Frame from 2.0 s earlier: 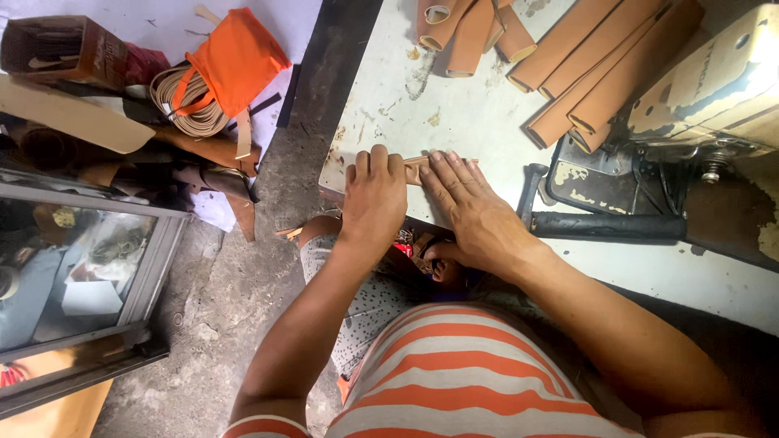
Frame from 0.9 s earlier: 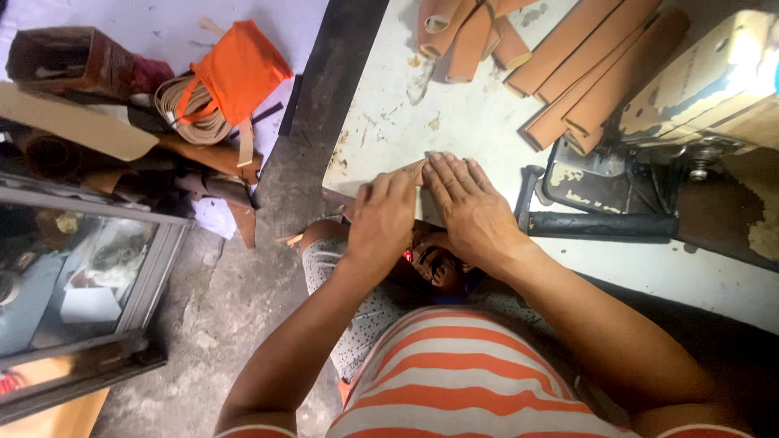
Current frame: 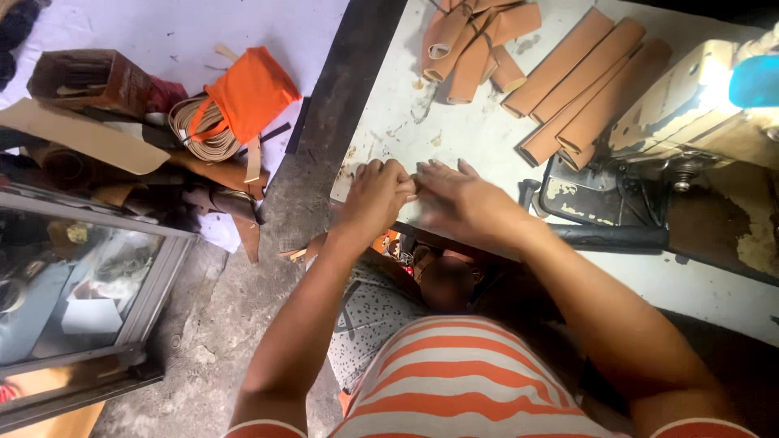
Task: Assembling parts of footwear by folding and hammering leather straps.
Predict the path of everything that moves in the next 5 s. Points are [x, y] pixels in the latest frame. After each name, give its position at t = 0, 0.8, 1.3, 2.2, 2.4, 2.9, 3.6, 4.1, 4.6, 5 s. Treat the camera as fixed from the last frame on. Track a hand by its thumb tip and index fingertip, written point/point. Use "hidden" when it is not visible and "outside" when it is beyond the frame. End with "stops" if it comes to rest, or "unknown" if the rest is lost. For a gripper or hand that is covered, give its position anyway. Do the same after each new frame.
folded tan leather strap: [411, 186] [431, 184] [425, 191] [411, 179] [411, 179] [417, 169] [424, 167] stops
black-handled hammer: [582, 236] [582, 236] [582, 236] [578, 240] [565, 248] [480, 175] [470, 173] [475, 168] [546, 230] [552, 228]
left hand: [411, 193]/[401, 179] [415, 191]/[418, 188] [406, 204]/[420, 194] [417, 198]/[417, 169] [411, 201]/[419, 179] [425, 182]/[425, 175] [413, 193]/[418, 184] [419, 199]/[423, 177] [392, 199]/[432, 158] [418, 178]/[421, 151]
right hand: [418, 234]/[418, 172] [444, 193]/[441, 192] [446, 222]/[438, 195] [594, 270]/[591, 235] [575, 268]/[574, 239] [474, 189]/[488, 185] [464, 186]/[485, 179] [467, 184]/[489, 170] [526, 247]/[544, 213] [424, 210]/[435, 163]

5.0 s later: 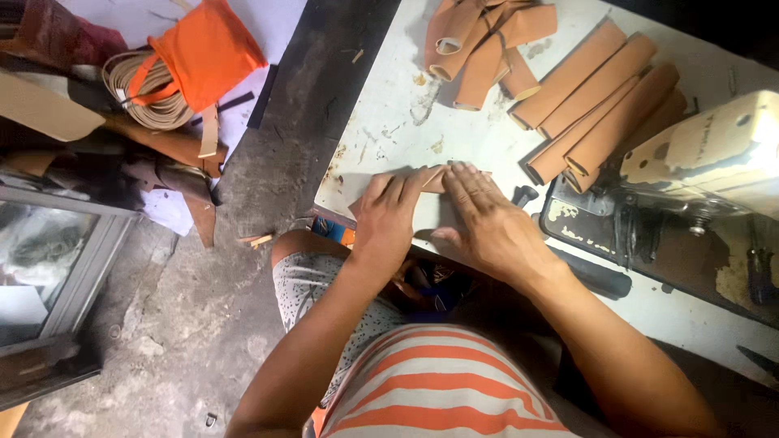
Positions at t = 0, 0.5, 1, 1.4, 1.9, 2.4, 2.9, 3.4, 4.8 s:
folded tan leather strap: [435, 179] [433, 178] [429, 181] [431, 181] [427, 180] [424, 187] [424, 180] [420, 181] [419, 185]
black-handled hammer: [564, 263] [564, 263] [552, 260] [503, 212] [482, 207] [474, 213] [489, 211] [472, 211] [513, 210]
left hand: [423, 195]/[432, 167] [412, 218]/[428, 175] [405, 216]/[420, 183] [407, 213]/[422, 184] [411, 210]/[421, 183] [411, 220]/[402, 178] [398, 227]/[401, 188] [407, 228]/[394, 178] [442, 220]/[427, 184]
right hand: [428, 232]/[441, 178] [423, 219]/[439, 166] [546, 287]/[577, 243] [492, 232]/[506, 212] [486, 214]/[506, 219] [471, 224]/[485, 222] [470, 232]/[492, 229] [464, 231]/[483, 223] [503, 220]/[510, 218]

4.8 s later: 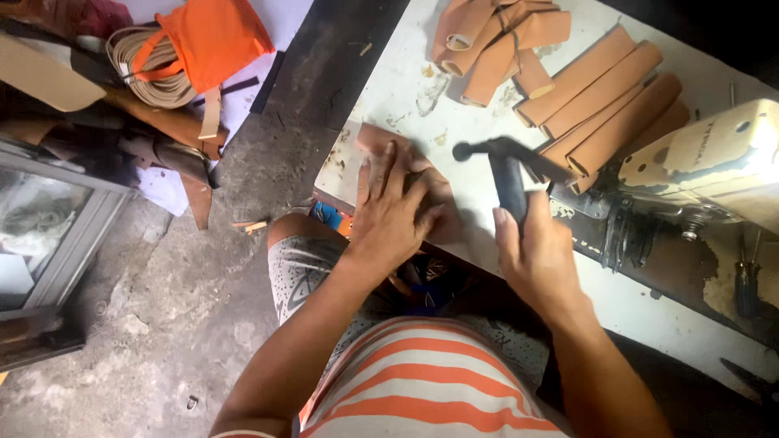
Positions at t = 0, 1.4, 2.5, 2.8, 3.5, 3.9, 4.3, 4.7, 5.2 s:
folded tan leather strap: [422, 174] [426, 174] [424, 168] [428, 173] [431, 218] [459, 221] [488, 247] [501, 240] [469, 214]
black-handled hammer: [514, 204] [498, 196] [475, 177] [534, 252] [555, 264] stops
left hand: [442, 210]/[430, 174] [445, 224]/[435, 187] [425, 220]/[418, 164] [415, 162]/[416, 161] [432, 221]/[426, 217] [462, 246]/[458, 228] [470, 253]/[448, 249] [457, 242]/[461, 228] [500, 226]/[493, 236]
right hand: [503, 214]/[510, 213] [480, 202]/[498, 203] [471, 195]/[494, 196] [534, 266]/[553, 245] [443, 216]/[442, 194] [458, 222]/[456, 221] [522, 245]/[526, 270] [536, 236]/[527, 246] [490, 237]/[469, 228]

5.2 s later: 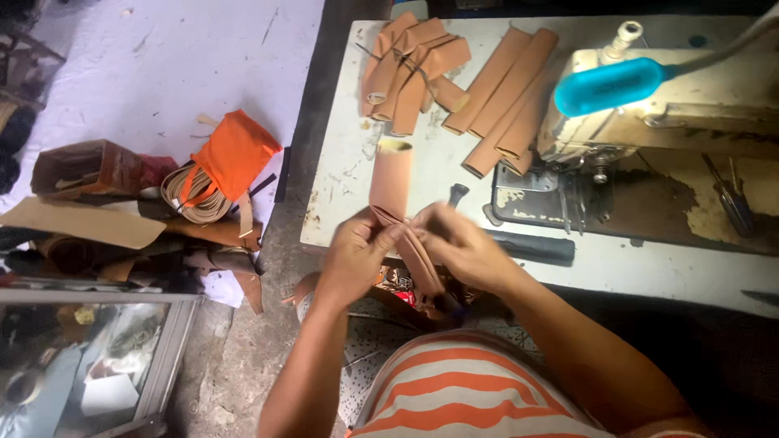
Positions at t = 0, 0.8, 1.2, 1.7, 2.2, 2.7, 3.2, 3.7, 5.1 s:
folded tan leather strap: [397, 223] [398, 232] [399, 229] [397, 222] [402, 246] [416, 264] [418, 236] [464, 305] [396, 248]
left hand: [409, 223]/[413, 233] [383, 239]/[384, 239] [385, 237]/[390, 236] [382, 227]/[380, 228] [399, 250]/[399, 247] [418, 289]/[418, 308] [381, 236]/[378, 222] [460, 316]/[466, 311] [384, 267]/[389, 268]
right hand: [429, 236]/[414, 235] [412, 237]/[412, 237] [406, 229]/[407, 233] [422, 241]/[407, 215] [414, 250]/[418, 245] [432, 284]/[416, 270] [429, 243]/[434, 261] [488, 310]/[500, 308] [589, 200]/[581, 189]

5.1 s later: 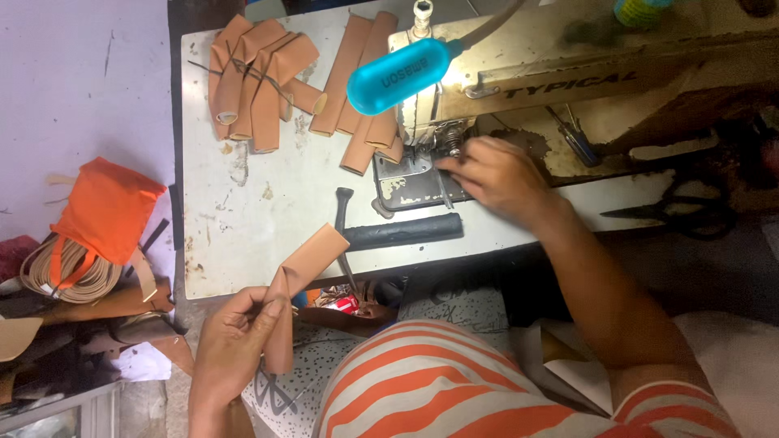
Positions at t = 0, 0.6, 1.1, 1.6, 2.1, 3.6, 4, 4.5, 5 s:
folded tan leather strap: [288, 277] [273, 287] [282, 276] [287, 255] [293, 257] [282, 236] [236, 227] [261, 262] [255, 245]
thin dark tie strip: [443, 186] [483, 191] [499, 216] [280, 255] [272, 262] [264, 251] [262, 246] [256, 246] [249, 245]
left hand: [279, 302]/[287, 300] [266, 311]/[273, 307] [277, 298]/[287, 296] [285, 269]/[294, 266] [297, 281]/[302, 254] [271, 239]/[279, 237] [196, 231]/[215, 236] [265, 249]/[267, 251] [240, 246]/[241, 246]
right hand: [456, 175]/[447, 167] [483, 174]/[470, 172] [545, 156]/[543, 148] [293, 283]/[294, 277] [297, 262]/[319, 267] [268, 284]/[275, 274] [307, 251]/[312, 255] [264, 249]/[272, 240] [269, 255]/[276, 254]

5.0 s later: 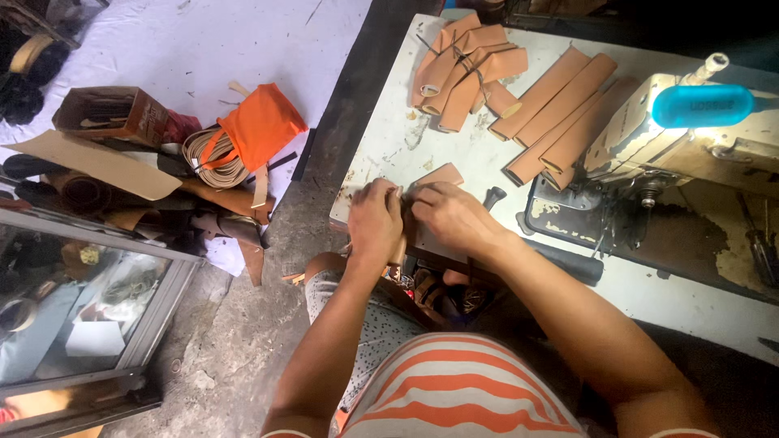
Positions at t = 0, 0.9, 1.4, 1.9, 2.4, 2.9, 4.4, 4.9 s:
folded tan leather strap: [408, 201] [406, 213] [400, 216] [400, 214] [400, 213] [396, 209] [400, 207] [399, 213]
left hand: [394, 196]/[393, 196] [405, 187]/[403, 189] [401, 205]/[402, 197] [394, 199]/[397, 201] [393, 200]/[394, 206] [388, 198]/[387, 195] [396, 198]/[402, 203] [394, 210]/[398, 212]
right hand: [418, 213]/[422, 216] [420, 193]/[417, 196] [418, 208]/[421, 210] [414, 193]/[406, 186] [413, 199]/[409, 198] [424, 208]/[421, 205] [408, 202]/[403, 209] [407, 198]/[406, 211]

